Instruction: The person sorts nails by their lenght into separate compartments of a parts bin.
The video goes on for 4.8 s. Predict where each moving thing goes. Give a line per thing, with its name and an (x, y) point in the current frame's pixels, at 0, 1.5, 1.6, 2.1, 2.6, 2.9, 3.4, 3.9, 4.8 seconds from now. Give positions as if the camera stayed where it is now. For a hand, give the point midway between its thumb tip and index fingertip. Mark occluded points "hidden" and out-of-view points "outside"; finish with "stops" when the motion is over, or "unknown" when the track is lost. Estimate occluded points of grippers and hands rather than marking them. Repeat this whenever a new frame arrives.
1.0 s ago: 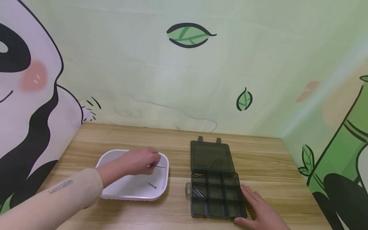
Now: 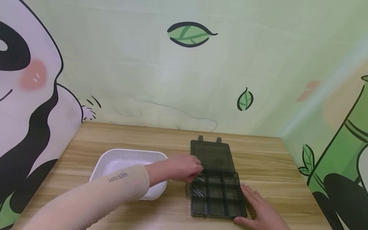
left hand: (188, 169) (182, 166) (179, 164) (162, 162) (154, 165) (151, 167) (151, 171) stops

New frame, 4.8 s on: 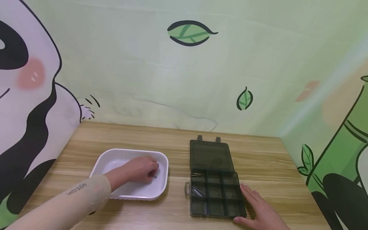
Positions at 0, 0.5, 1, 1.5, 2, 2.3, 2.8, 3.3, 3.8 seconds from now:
small metal nail: (154, 176) (155, 171) (170, 163) (183, 168) (195, 171) (202, 173) (199, 176) (197, 178) (197, 178)
left hand: (151, 170) (151, 167) (165, 159) (181, 160) (191, 164) (193, 168) (194, 170) (190, 165) (190, 160)

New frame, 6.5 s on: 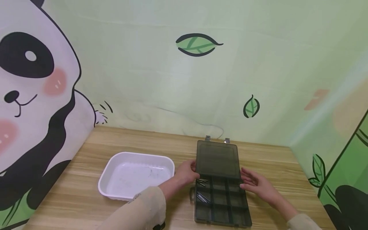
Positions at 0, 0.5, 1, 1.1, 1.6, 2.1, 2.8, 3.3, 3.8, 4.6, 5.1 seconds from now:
dark plastic parts bin with hinged lid: (220, 183) (221, 182) (220, 181) (221, 181) (221, 181) (221, 181) (222, 184) (222, 190) (223, 192) (224, 196) (224, 197)
left hand: (196, 165) (195, 163) (194, 162) (193, 162) (195, 160) (197, 158) (197, 161) (197, 165) (198, 167) (197, 175) (198, 175)
right hand: (235, 171) (235, 170) (235, 170) (235, 170) (235, 168) (238, 163) (240, 168) (241, 175) (241, 176) (241, 188) (242, 186)

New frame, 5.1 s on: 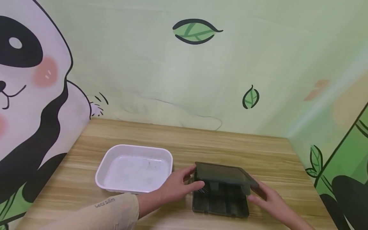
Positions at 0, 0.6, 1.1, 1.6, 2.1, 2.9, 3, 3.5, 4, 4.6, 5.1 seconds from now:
left hand: (196, 168) (196, 170) (195, 178) (194, 185) (193, 186) (201, 187) (201, 188) (201, 189) (204, 194) stops
right hand: (240, 178) (242, 176) (240, 185) (237, 192) (236, 194) (233, 191) (233, 192) (229, 195) (225, 199) stops

